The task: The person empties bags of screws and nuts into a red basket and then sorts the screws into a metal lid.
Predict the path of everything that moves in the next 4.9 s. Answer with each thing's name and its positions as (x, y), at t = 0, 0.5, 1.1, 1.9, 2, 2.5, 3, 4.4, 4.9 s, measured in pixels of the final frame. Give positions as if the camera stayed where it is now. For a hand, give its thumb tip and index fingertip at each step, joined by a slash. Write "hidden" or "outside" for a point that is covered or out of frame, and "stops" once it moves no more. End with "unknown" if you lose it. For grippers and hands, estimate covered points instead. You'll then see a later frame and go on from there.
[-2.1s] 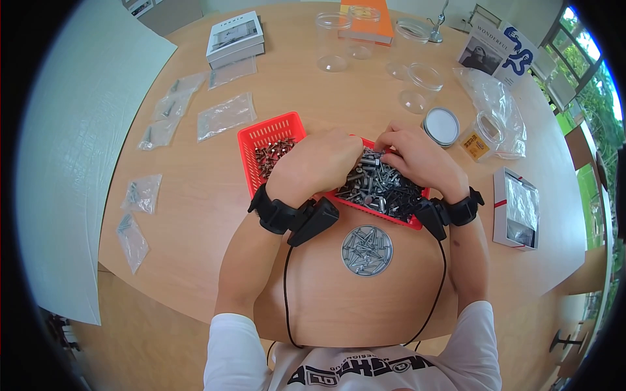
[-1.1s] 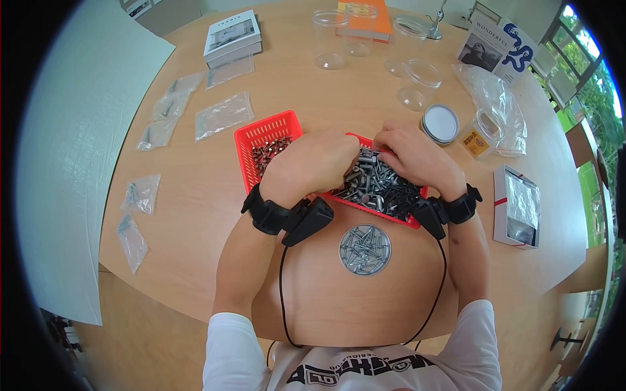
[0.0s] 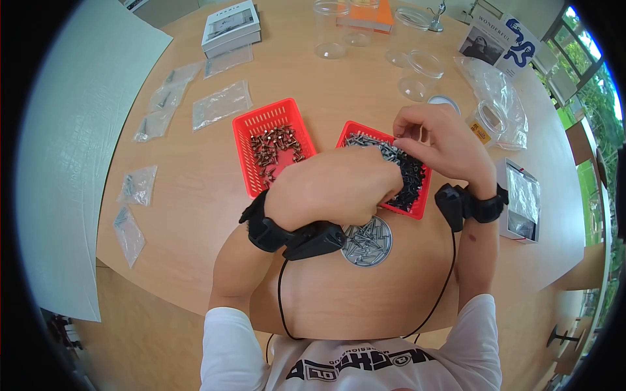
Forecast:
small silver screw: (395, 143) (406, 215) hidden hidden hidden hidden hidden hidden hidden
few silver screws: hidden hidden hidden hidden hidden hidden hidden (377, 148) (401, 211)
left hand: (366, 207)/(368, 202) (360, 212)/(365, 207) (360, 218)/(365, 207) (331, 166)/(341, 146) (332, 162)/(342, 146) (349, 149)/(347, 143) (350, 157)/(350, 150) (337, 159)/(347, 160) (350, 201)/(359, 194)
right hand: (401, 142)/(406, 135) (417, 221)/(417, 210) (432, 192)/(424, 167) (389, 173)/(384, 159) (389, 173)/(384, 160) (396, 164)/(390, 160) (386, 172)/(375, 161) (385, 147)/(383, 142) (408, 205)/(403, 198)

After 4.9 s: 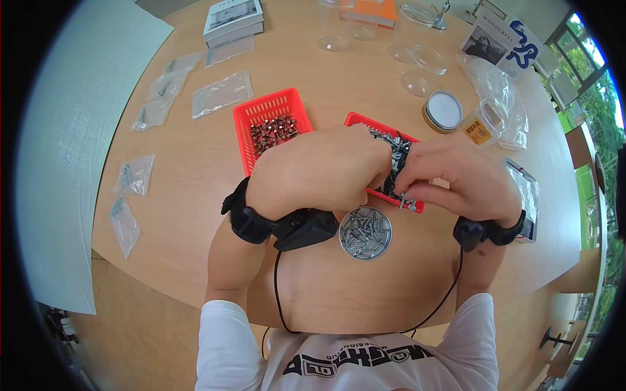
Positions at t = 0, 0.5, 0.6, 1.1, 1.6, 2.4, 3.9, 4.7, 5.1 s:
left hand: (352, 192)/(361, 185) (348, 180)/(350, 166) (346, 179)/(349, 165) (346, 174)/(349, 160) (347, 159)/(359, 143) (354, 160)/(363, 152) (363, 164)/(367, 158) (346, 145)/(354, 140) (355, 172)/(364, 161)
right hand: (411, 196)/(406, 189) (381, 228)/(369, 212) (381, 229)/(369, 212) (375, 233)/(363, 216) (411, 149)/(405, 134) (393, 157)/(391, 149) (406, 172)/(417, 161) (381, 228)/(378, 211) (405, 207)/(397, 176)

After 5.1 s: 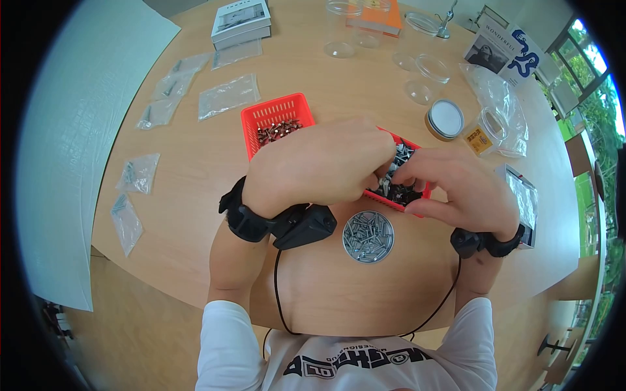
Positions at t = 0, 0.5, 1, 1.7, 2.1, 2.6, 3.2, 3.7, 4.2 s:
left hand: (362, 176)/(370, 166) (335, 165)/(346, 146) (336, 161)/(343, 151) (359, 171)/(372, 165) (340, 165)/(348, 157) (341, 166)/(342, 164) (342, 171)/(344, 169) (360, 200)/(363, 194) (340, 174)/(345, 156)
right hand: (409, 211)/(402, 181) (413, 163)/(409, 144) (394, 158)/(386, 143) (407, 146)/(406, 139) (416, 186)/(418, 175) (410, 185)/(408, 172) (423, 174)/(418, 151) (430, 170)/(427, 146) (420, 170)/(417, 148)

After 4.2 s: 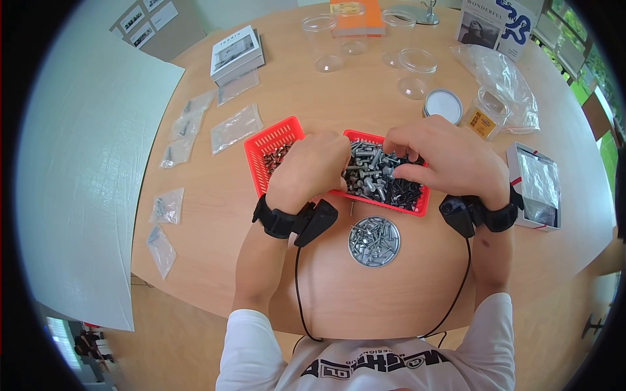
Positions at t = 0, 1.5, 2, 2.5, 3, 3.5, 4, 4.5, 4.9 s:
left hand: (335, 185)/(337, 168) (337, 171)/(337, 166) (335, 173)/(336, 165) (335, 173)/(335, 164) (333, 176)/(338, 163) (337, 180)/(341, 169) (340, 178)/(344, 170) (339, 174)/(345, 169) (343, 174)/(348, 168)
right hand: (402, 171)/(395, 149) (390, 176)/(387, 154) (390, 172)/(389, 152) (393, 170)/(391, 149) (390, 172)/(389, 154) (373, 179)/(369, 162) (376, 173)/(375, 158) (379, 170)/(378, 160) (383, 161)/(381, 147)

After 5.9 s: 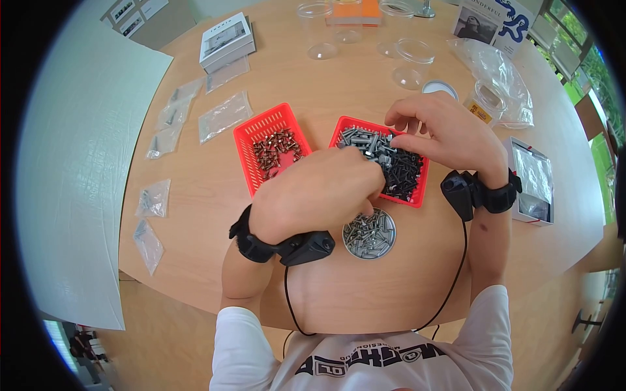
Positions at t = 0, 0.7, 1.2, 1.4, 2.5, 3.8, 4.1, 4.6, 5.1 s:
left hand: (359, 207)/(358, 199) (332, 215)/(330, 211) (332, 218)/(338, 205) (352, 234)/(361, 221) (324, 164)/(328, 157) (322, 161)/(325, 157) (329, 161)/(328, 160) (324, 165)/(326, 160) (327, 180)/(331, 174)
right hand: (396, 141)/(397, 126) (386, 148)/(382, 131) (358, 169)/(348, 160) (363, 165)/(350, 159) (362, 162)/(357, 158) (358, 164)/(356, 161) (357, 149)/(357, 144) (376, 219)/(376, 210) (409, 176)/(401, 151)

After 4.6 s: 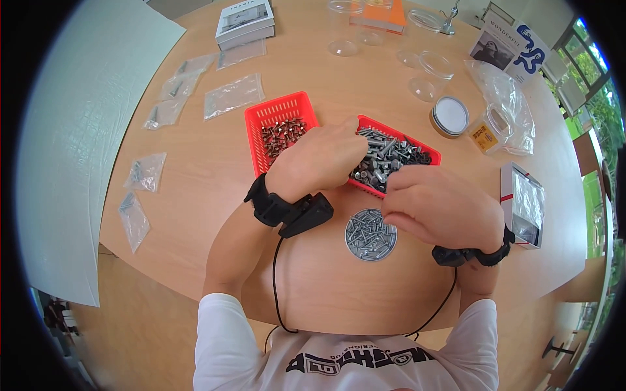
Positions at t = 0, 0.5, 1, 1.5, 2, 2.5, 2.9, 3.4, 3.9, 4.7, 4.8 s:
left hand: (338, 161)/(341, 157) (345, 177)/(349, 171) (344, 164)/(347, 154) (340, 164)/(349, 155) (348, 159)/(348, 154) (348, 163)/(346, 157) (348, 168)/(349, 159) (343, 170)/(348, 162) (344, 165)/(350, 159) (383, 201)/(387, 193) (380, 214)/(386, 208)
right hand: (390, 222)/(391, 213) (431, 184)/(428, 159) (405, 150)/(400, 134) (400, 148)/(395, 134) (402, 144)/(398, 128) (400, 153)/(402, 145) (396, 153)/(401, 146) (418, 181)/(415, 172) (409, 214)/(397, 190) (439, 187)/(430, 157) (440, 185)/(434, 155)

